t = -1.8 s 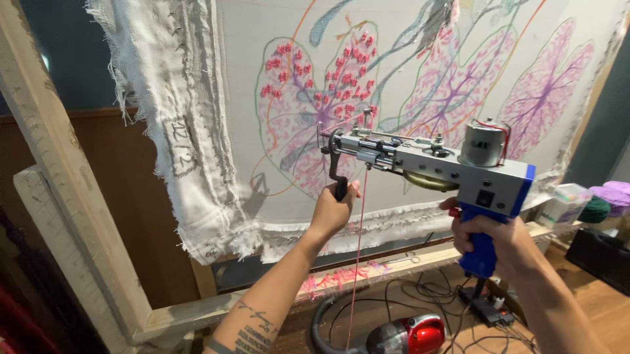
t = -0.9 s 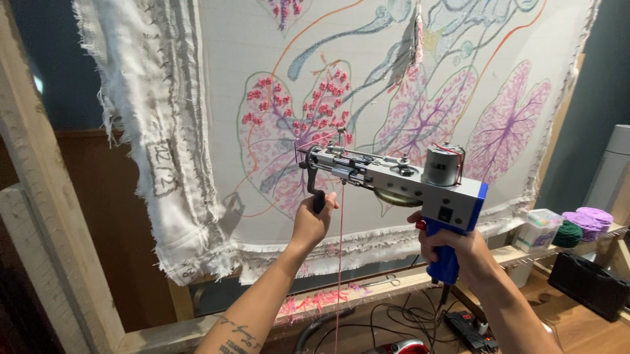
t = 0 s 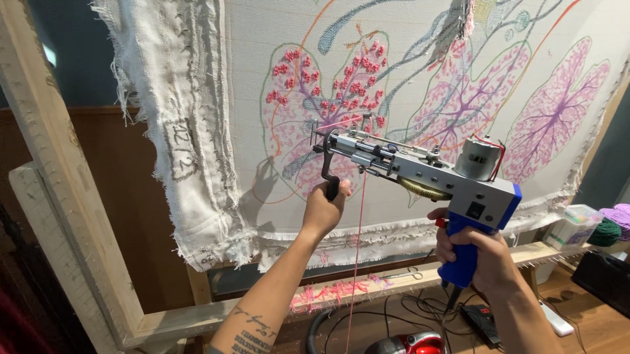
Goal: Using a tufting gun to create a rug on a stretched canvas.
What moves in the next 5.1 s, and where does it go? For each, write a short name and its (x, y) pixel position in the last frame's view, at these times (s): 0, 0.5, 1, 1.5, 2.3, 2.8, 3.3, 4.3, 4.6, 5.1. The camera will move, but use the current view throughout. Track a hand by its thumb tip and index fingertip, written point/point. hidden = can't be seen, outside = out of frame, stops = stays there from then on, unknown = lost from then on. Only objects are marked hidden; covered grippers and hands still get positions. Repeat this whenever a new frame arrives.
blue and silver tufting gun: (438, 179) (434, 171) (425, 148) (408, 137) (372, 127) (367, 125) (399, 122) (459, 138) (453, 141) (452, 141)
pink yarn strand: (358, 241) (354, 239) (347, 231) (334, 229) (318, 215) (326, 209) (333, 219) (356, 234) (352, 235) (344, 236)
left hand: (349, 182)/(348, 201) (341, 180)/(343, 199) (327, 164)/(326, 180) (315, 161)/(321, 169) (312, 146)/(312, 159) (307, 142)/(308, 152) (325, 150)/(339, 152) (368, 173)/(367, 177) (360, 169)/(367, 174) (352, 194)/(356, 194)
right hand: (455, 240)/(433, 216) (449, 237)/(432, 208) (446, 217)/(424, 188) (421, 206)/(407, 180) (370, 189)/(367, 173) (365, 184)/(361, 170) (415, 193)/(397, 166) (487, 218)/(453, 184) (481, 217)/(448, 189) (480, 216)/(445, 190)

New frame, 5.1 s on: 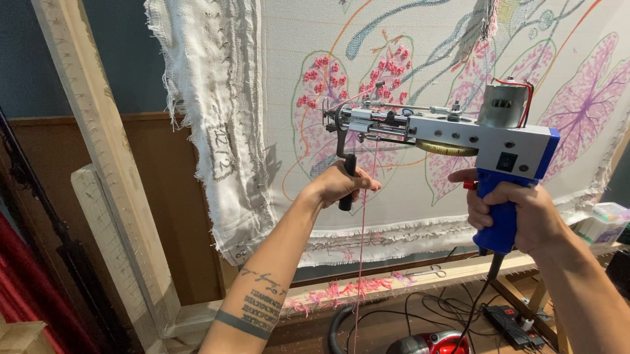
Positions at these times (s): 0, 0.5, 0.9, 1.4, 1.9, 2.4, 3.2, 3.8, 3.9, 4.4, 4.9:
blue and silver tufting gun: (463, 136) (459, 135) (449, 128) (433, 125) (403, 125) (399, 118) (457, 125) (471, 138) (470, 138) (468, 150) (458, 154)
pink yarn strand: (363, 224) (365, 222) (368, 221) (359, 215) (351, 213) (356, 208) (386, 214) (404, 216) (396, 220) (391, 222) (384, 225)
left hand: (370, 186)/(373, 186) (377, 163)/(380, 168) (376, 158)/(374, 166) (368, 155)/(367, 165) (358, 149)/(351, 149) (355, 143)/(351, 142) (384, 156)/(388, 156) (346, 129)/(329, 152) (324, 117)/(316, 112) (312, 108)/(313, 106) (358, 175)/(366, 170)
right hand: (488, 201)/(456, 179) (484, 200)/(450, 172) (472, 194)/(443, 170) (456, 185)/(432, 167) (411, 180)/(402, 165) (408, 172)/(403, 158) (488, 194)/(456, 166) (500, 206)/(467, 178) (500, 207)/(466, 180) (497, 216)/(464, 189) (487, 214)/(450, 189)

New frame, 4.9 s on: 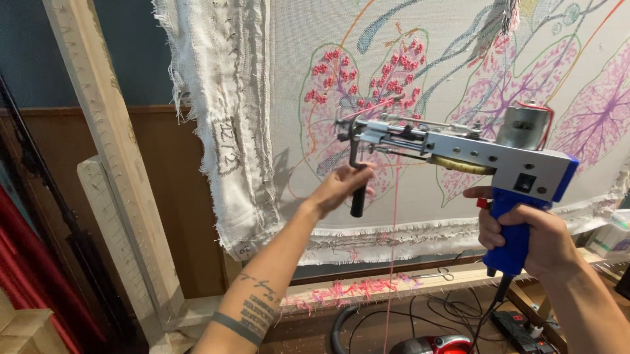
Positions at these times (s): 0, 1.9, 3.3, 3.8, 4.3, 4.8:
blue and silver tufting gun: (477, 154) (398, 168) (418, 182) (439, 208) stops
pink yarn strand: (394, 226) (507, 153) (327, 261) (357, 253) (363, 251) (366, 249)
left hand: (369, 173)/(377, 168) (306, 190)/(319, 200) (337, 198)/(343, 203) (365, 210)/(374, 217) (371, 210)/(379, 215) (374, 210)/(381, 214)
right hand: (506, 220)/(467, 192) outside (445, 217)/(415, 218) (463, 237)/(445, 236) (447, 242)/(440, 239) (448, 237)/(443, 236)

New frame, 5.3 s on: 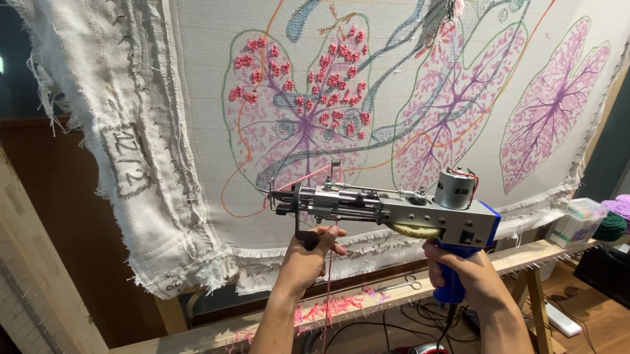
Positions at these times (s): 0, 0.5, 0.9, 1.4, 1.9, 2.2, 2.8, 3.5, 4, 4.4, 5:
blue and silver tufting gun: (425, 216) (427, 216) (429, 221) (439, 229) (434, 223) stops
pink yarn strand: (329, 280) (330, 286) (331, 288) (338, 291) stops
left hand: (334, 228)/(346, 231) (336, 228)/(347, 234) (340, 232)/(351, 237) (349, 245)/(353, 247) (351, 241)/(354, 242) (348, 240)/(348, 242) (349, 240)/(347, 247) (348, 247)/(346, 254) (345, 238)/(350, 244) stops
right hand: (438, 256)/(427, 248) (440, 254)/(430, 248) (441, 257)/(430, 254) (455, 267)/(433, 255) (451, 265)/(427, 254) stops

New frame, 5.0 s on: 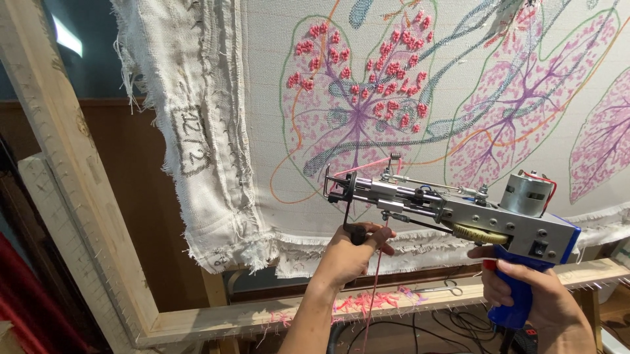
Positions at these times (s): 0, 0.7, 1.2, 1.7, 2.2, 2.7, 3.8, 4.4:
blue and silver tufting gun: (489, 219) (490, 218) (494, 218) (494, 219) (495, 218) (500, 223) (476, 212) (469, 142)
pink yarn strand: (376, 280) (374, 281) (375, 282) (378, 282) (377, 281) (381, 282) (367, 273) (346, 250)
left hand: (390, 228)/(393, 236) (389, 228)/(394, 236) (390, 237)/(391, 247) (395, 231)/(395, 240) (392, 235)/(394, 249) (401, 241)/(400, 253) (369, 222)/(374, 223) (358, 173)/(366, 178)
right hand: (502, 268)/(476, 258) (503, 265)/(474, 252) (506, 268)/(477, 255) (508, 269)/(483, 260) (508, 267)/(479, 257) (513, 270)/(485, 259) (496, 267)/(479, 255) (476, 208)/(472, 202)

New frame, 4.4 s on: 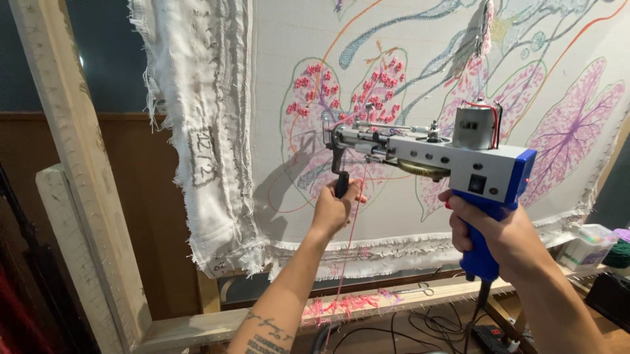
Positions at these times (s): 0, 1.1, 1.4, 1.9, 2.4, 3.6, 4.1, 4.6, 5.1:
blue and silver tufting gun: (443, 159) (432, 128) (420, 122) (395, 118) (398, 113) (460, 126) (446, 133) (445, 140) (407, 127)
pink yarn strand: (348, 246) (342, 222) (344, 217) (333, 211) (337, 212) (360, 232) (355, 232) (359, 234) (348, 221)
left hand: (357, 183)/(362, 187) (347, 157)/(352, 164) (343, 152)/(347, 163) (334, 147)/(336, 156) (333, 144)/(337, 154) (370, 173)/(372, 179) (367, 184)/(368, 190) (373, 174)/(373, 185) (361, 158)/(358, 169)
right hand: (450, 205)/(447, 202) (436, 171)/(431, 170) (421, 165)/(418, 165) (390, 148)/(396, 164) (390, 143)/(395, 160) (477, 180)/(462, 177) (459, 185)/(448, 182) (453, 192)/(445, 187) (410, 173)/(411, 175)

